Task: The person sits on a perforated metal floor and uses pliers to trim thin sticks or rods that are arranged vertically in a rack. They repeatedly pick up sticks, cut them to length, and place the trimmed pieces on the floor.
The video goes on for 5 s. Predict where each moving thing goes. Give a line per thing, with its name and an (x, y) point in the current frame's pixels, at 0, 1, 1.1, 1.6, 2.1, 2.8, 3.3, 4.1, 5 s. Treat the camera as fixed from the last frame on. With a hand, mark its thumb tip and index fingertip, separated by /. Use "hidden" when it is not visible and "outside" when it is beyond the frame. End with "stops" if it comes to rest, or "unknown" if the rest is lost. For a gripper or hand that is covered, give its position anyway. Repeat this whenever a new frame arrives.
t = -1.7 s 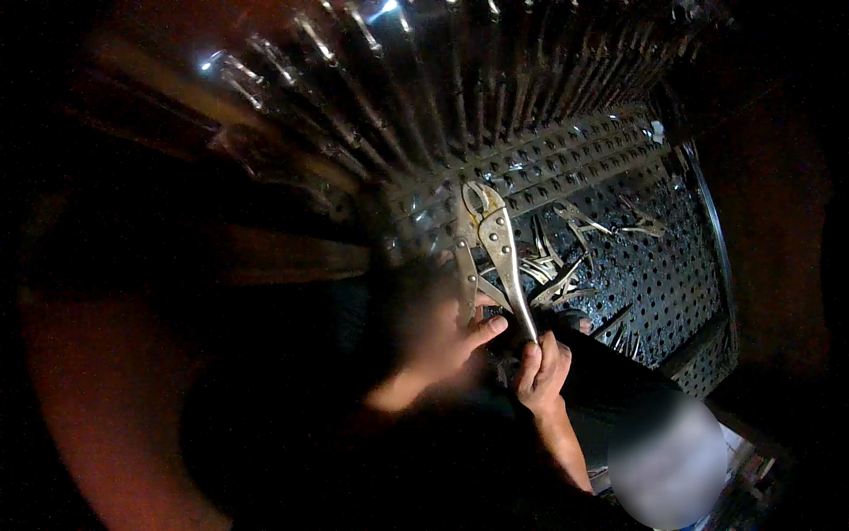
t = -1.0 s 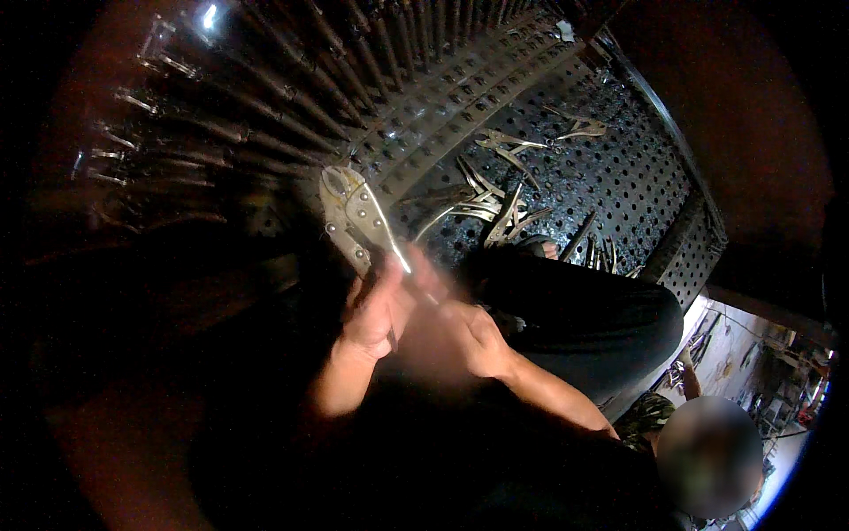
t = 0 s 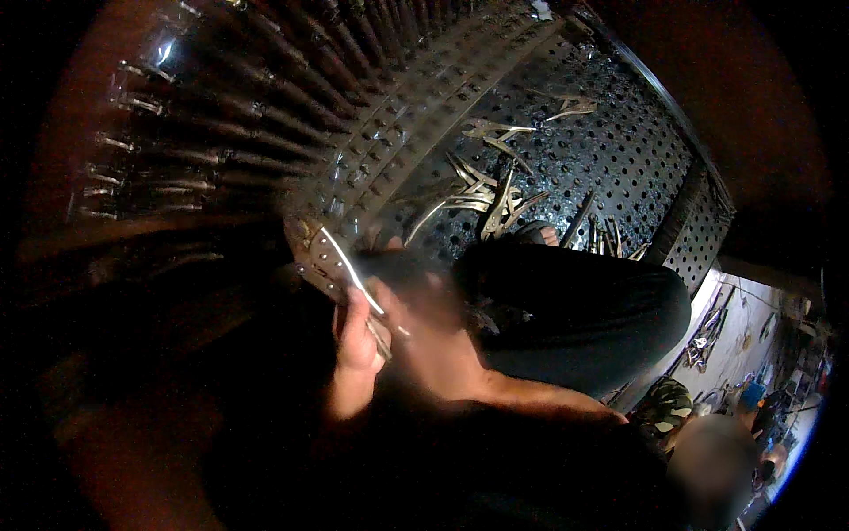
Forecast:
silver locking pliers: (341, 279) (360, 266) (360, 262) (342, 267) (344, 262) (369, 239) (367, 235) (363, 268) (353, 268)
dark long-nosed spring pliers: hidden hidden hidden hidden hidden (468, 210) (486, 210) (442, 196) (481, 190)
left hand: (344, 284)/(376, 296) (365, 311)/(395, 274) (369, 293)/(403, 263) (359, 285)/(370, 258) (379, 283)/(385, 256) (394, 266)/(397, 239) (377, 273)/(378, 233) (389, 325)/(397, 266) (362, 300)/(370, 246)
right hand: (410, 336)/(417, 331) (414, 329)/(421, 319) (413, 324)/(415, 311) (443, 205)/(442, 192) (445, 201)/(440, 176) (488, 213)/(463, 186) (519, 254)/(496, 197) (472, 233)/(450, 199) (513, 208)/(498, 192)

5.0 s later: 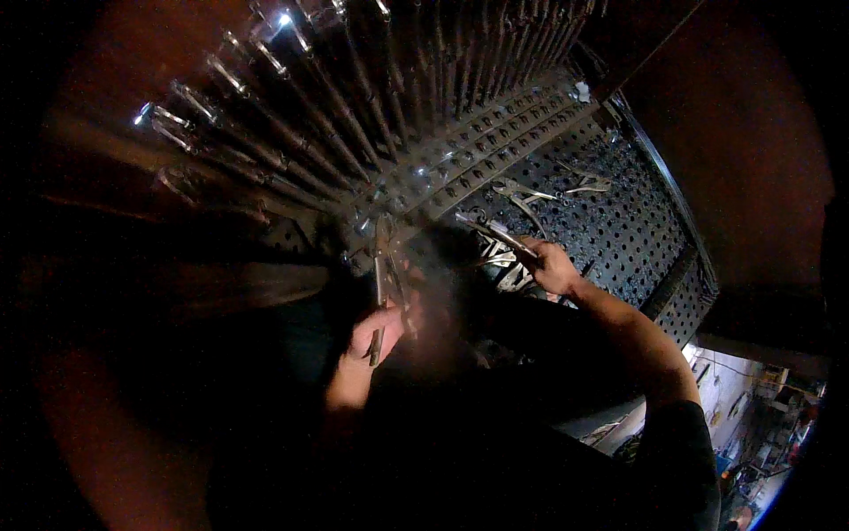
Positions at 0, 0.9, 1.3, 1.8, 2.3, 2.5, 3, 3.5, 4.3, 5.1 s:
silver locking pliers: (389, 281) (359, 238) (358, 207) (365, 219) (359, 220) (342, 223) (286, 211) (291, 201) (287, 205) (271, 201)
left hand: (395, 311)/(405, 266) (389, 254)/(362, 221) (383, 250)/(350, 206) (208, 171)/(172, 168) (187, 132)/(183, 130) (179, 142)/(181, 133) (190, 150)/(196, 141) (196, 156)/(204, 144) (195, 158)/(203, 146) (285, 194)/(224, 159)
right hand: (527, 261)/(517, 244) (400, 295)/(377, 219) (388, 281)/(365, 218) (405, 280)/(373, 227) (400, 281)/(367, 233) (381, 276)/(356, 235) (313, 261)/(303, 217) (310, 253)/(305, 207) (309, 251)/(301, 209) (314, 243)/(305, 218)

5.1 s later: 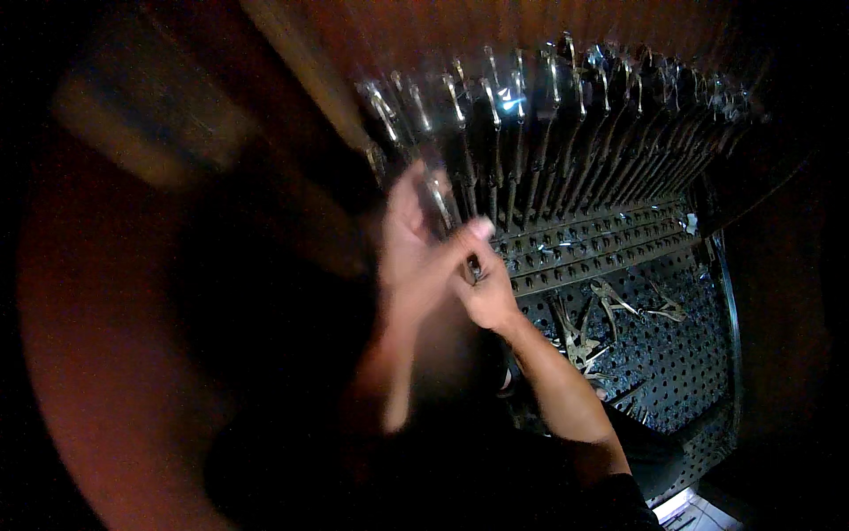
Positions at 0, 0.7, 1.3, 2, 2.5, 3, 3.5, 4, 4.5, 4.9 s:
silver locking pliers: (451, 222) (434, 230) (417, 219) (417, 205) (422, 189) (392, 209) hidden hidden hidden hidden
left hand: (476, 225)/(430, 167) (452, 244)/(439, 221) (444, 221)/(423, 193) (436, 215)/(424, 194) (434, 206)/(403, 191) (436, 250)/(415, 218) (484, 303)/(480, 277) (518, 341)/(517, 316) (509, 359)/(515, 333) (525, 357)/(530, 313)
right hand: (455, 271)/(456, 247) (428, 260)/(433, 233) (500, 331)/(501, 332) (563, 357)/(569, 361) (566, 356)/(574, 359) (563, 360)/(570, 363) (567, 361)/(574, 359) (565, 357)/(571, 366) (583, 348)/(579, 353) (578, 319)/(560, 316)

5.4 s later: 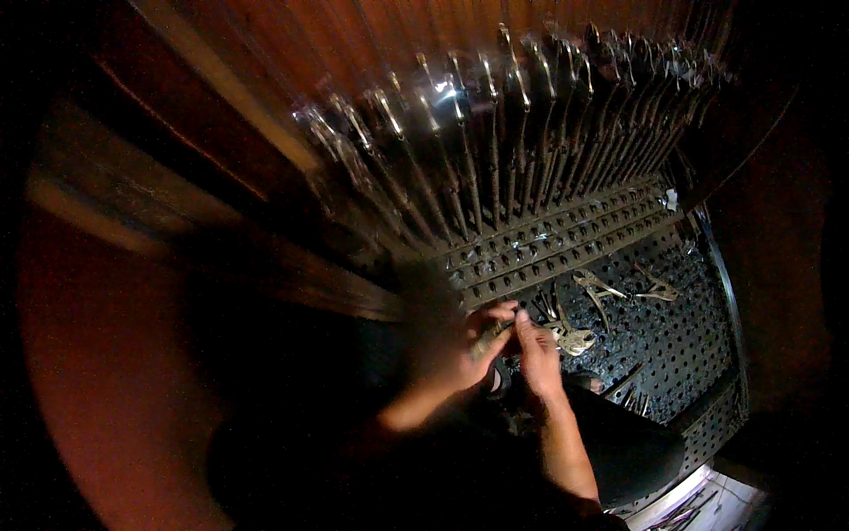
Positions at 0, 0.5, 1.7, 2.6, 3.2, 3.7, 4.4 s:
silver locking pliers: (495, 337) (480, 281) (450, 282) (545, 270) (491, 269) (468, 289) (527, 312)
left hand: (503, 339)/(511, 318) (480, 283)/(506, 276) (462, 279)/(478, 313) (558, 318)/(556, 316) (505, 281)/(535, 283) (487, 280)/(496, 312) (524, 351)/(520, 352)
right hand: (530, 316)/(510, 325) (538, 321)/(518, 354) (498, 351)/(492, 349) (581, 342)/(587, 350) (542, 335)/(530, 364) (507, 354)/(512, 355) (541, 377)/(535, 385)

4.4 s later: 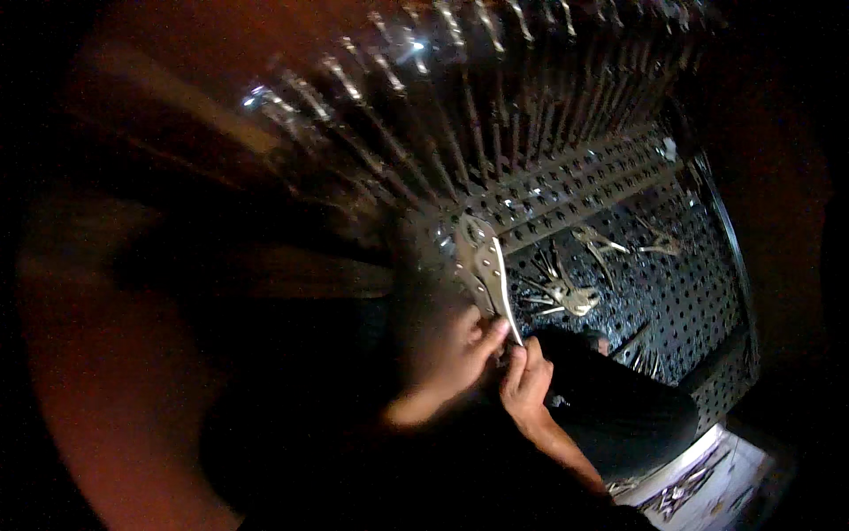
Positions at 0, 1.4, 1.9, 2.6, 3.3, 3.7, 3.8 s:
silver locking pliers: (488, 281) (452, 290) (451, 289) (478, 319) (459, 316) (475, 314) (458, 305)
dark long-nosed spring pliers: hidden (548, 269) (557, 274) (569, 295) (547, 301) (574, 296) (549, 272)
left hand: (492, 321)/(489, 322) (456, 283)/(486, 277) (450, 279)/(480, 269) (494, 332)/(505, 305) (471, 334)/(485, 310) (458, 294)/(491, 290) (458, 301)/(472, 286)
right hand: (514, 345)/(510, 353) (539, 282)/(550, 276) (564, 292)/(566, 276) (573, 329)/(558, 294) (566, 324)/(555, 280) (579, 300)/(595, 280) (542, 285)/(552, 271)

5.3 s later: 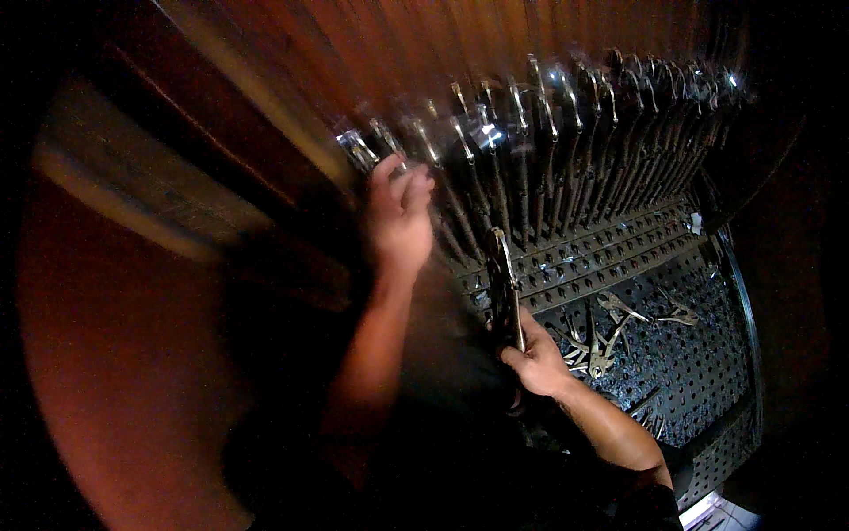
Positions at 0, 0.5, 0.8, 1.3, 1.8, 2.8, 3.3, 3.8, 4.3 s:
silver locking pliers: (505, 288) (468, 283) (457, 265) (459, 262) (460, 263) (452, 265) (445, 261) (408, 258) (412, 254)
left hand: (416, 178)/(401, 159) (412, 178)/(411, 165) (413, 189)/(414, 182) (427, 204)/(430, 199) (426, 206)/(428, 201) (480, 289)/(447, 232) (479, 287)/(462, 262) (457, 274)/(441, 256) (449, 263)/(432, 244)
right hand: (506, 353)/(496, 317) (479, 329)/(482, 295) (456, 307)/(463, 274) (455, 303)/(466, 270) (456, 303)/(466, 273) (459, 295)/(461, 277) (455, 297)/(454, 260) (430, 298)/(436, 269) (534, 370)/(535, 374)

